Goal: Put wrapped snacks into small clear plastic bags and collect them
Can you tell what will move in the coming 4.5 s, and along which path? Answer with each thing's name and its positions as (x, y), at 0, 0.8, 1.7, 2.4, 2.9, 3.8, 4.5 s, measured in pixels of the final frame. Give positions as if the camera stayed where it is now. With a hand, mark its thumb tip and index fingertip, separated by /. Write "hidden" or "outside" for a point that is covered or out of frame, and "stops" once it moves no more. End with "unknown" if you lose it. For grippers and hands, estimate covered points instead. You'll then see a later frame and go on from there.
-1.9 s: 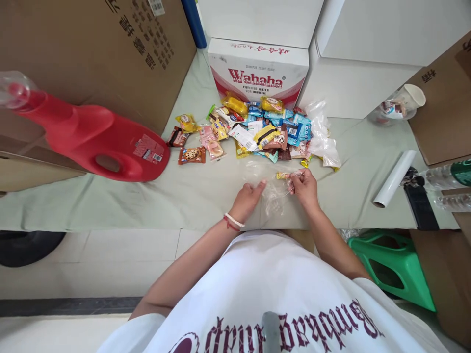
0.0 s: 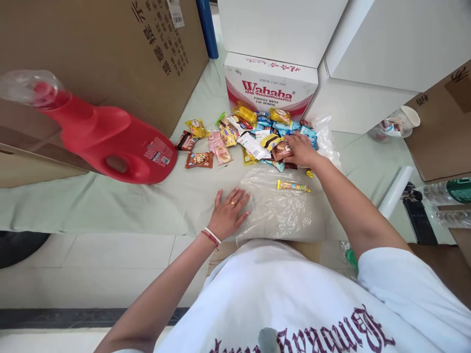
clear plastic wrap piece: (278, 204) (266, 207) (270, 204) (262, 203) (268, 202) (270, 201) (274, 202)
reddish-brown snack packet: (282, 150) (273, 203) (273, 203) (272, 203) (275, 202) (265, 201) (272, 204)
left hand: (246, 211)/(250, 195) (227, 231)/(246, 214) (233, 196)/(229, 207) (241, 199)/(240, 199) (269, 210)/(277, 201) (250, 199)/(254, 196) (265, 198)/(270, 201)
right hand: (284, 159)/(285, 136) (283, 220)/(279, 198) (304, 189)/(304, 189) (275, 190)/(274, 193) (273, 182)/(271, 181) (273, 209)/(264, 204) (273, 213)/(264, 213)

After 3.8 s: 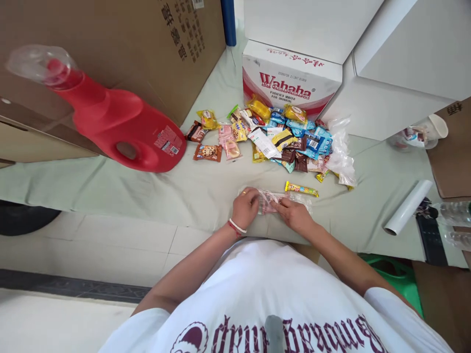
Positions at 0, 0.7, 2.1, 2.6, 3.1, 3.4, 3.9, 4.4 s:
clear plastic wrap piece: (275, 202) (280, 203) (425, 172) hidden hidden hidden hidden hidden
reddish-brown snack packet: (272, 203) (280, 207) (439, 168) hidden hidden hidden hidden hidden
clear plastic wrap piece: hidden hidden (346, 174) (346, 174) (346, 174) (346, 174) (309, 179) (288, 201)
left hand: (256, 198)/(260, 195) (272, 199)/(277, 202) (275, 200)/(277, 184) unknown
right hand: (278, 210)/(269, 204) (278, 215)/(269, 214) (407, 179)/(419, 177) unknown

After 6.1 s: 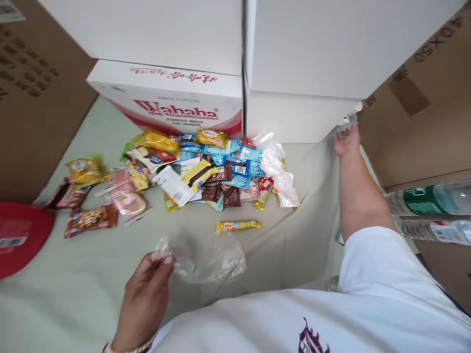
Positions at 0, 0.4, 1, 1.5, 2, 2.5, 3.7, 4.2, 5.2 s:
clear plastic wrap piece: (206, 261) (197, 261) (191, 274) (180, 264) (186, 262) (210, 266) (230, 258) (218, 278) (222, 288)
left hand: (175, 255)/(171, 256) (160, 257)/(163, 257) (173, 287)/(179, 283) (160, 279)/(179, 282) (161, 275)/(180, 278) (183, 294)/(188, 290) (237, 239)/(227, 228) (191, 252)/(189, 247) (193, 234)/(209, 250)

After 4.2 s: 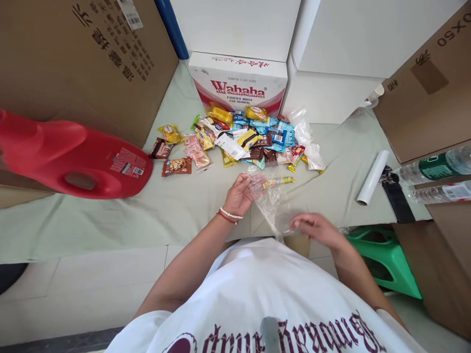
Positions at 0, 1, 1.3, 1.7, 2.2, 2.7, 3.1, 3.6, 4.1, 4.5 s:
clear plastic wrap piece: (268, 201) (268, 212) (268, 212) (270, 209) (272, 209) (267, 211) (268, 212) (265, 211) (233, 185) (231, 190)
left hand: (253, 179)/(248, 180) (253, 168)/(260, 184) (264, 182)/(258, 185) (255, 172)/(250, 169) (260, 180)/(259, 181) (261, 182)/(261, 182) (252, 175)/(251, 180) (268, 184)/(262, 184) (204, 175)/(203, 179) (209, 201)/(211, 204)
right hand: (293, 221)/(290, 224) (276, 193)/(267, 187) (274, 197)/(266, 195) (282, 201)/(275, 198) (289, 188)/(288, 182) (266, 180)/(266, 185) (269, 184)/(267, 185) (273, 190)/(269, 192) (269, 203)/(258, 205) (254, 201)/(255, 198)

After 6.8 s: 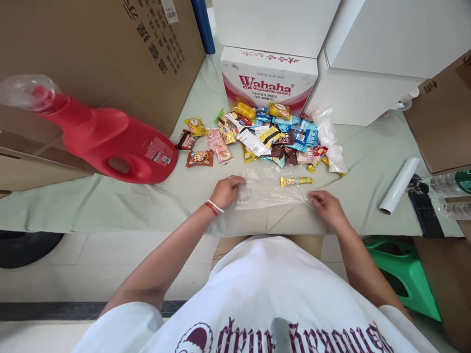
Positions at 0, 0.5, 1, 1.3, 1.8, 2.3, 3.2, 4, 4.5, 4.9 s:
clear plastic wrap piece: (272, 190) (267, 190) (273, 199) (271, 197) (269, 200) (265, 201) (247, 203) (248, 205) (247, 205) (247, 199)
dark brown snack packet: (277, 151) (277, 151) (277, 151) (277, 151) (264, 150) (286, 181) (254, 204) (258, 199) (246, 210) (246, 210)
left hand: (243, 186)/(248, 184) (244, 187)/(247, 180) (246, 223)/(251, 191) (248, 220)/(249, 194) (251, 226)/(250, 197) (243, 229)/(245, 195) (218, 241)/(237, 221) (213, 237)/(231, 219) (217, 240)/(228, 237) (216, 212)/(216, 218)
right hand: (313, 194)/(311, 194) (272, 220)/(271, 222) (296, 151)/(290, 150) (281, 147)/(279, 134) (267, 161)/(267, 148) (291, 189)/(291, 180) (260, 212)/(254, 197) (263, 208)/(257, 193) (284, 237)/(272, 230) (283, 207)/(283, 213)

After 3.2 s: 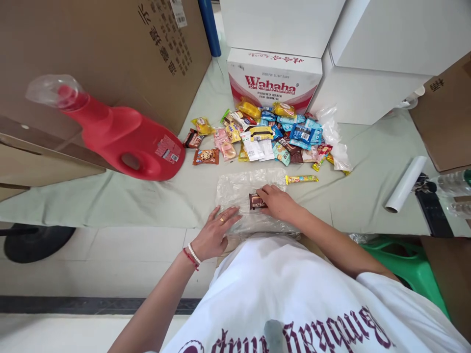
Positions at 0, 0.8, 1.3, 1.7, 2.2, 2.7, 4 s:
dark brown snack packet: (259, 201) (263, 196) (251, 206) (251, 206) (251, 206) (250, 205) (252, 202)
left hand: (223, 237)/(242, 217) (218, 233)/(236, 215) (222, 236)/(233, 234) (222, 208)/(221, 214) (223, 208)/(230, 199) (246, 206)/(251, 202) (250, 201)/(239, 199)
right hand: (264, 209)/(259, 194) (267, 205)/(262, 190) (289, 234)/(276, 227) (288, 205)/(287, 210) (256, 179)/(254, 170) (256, 201)/(252, 201) (271, 196)/(271, 195)

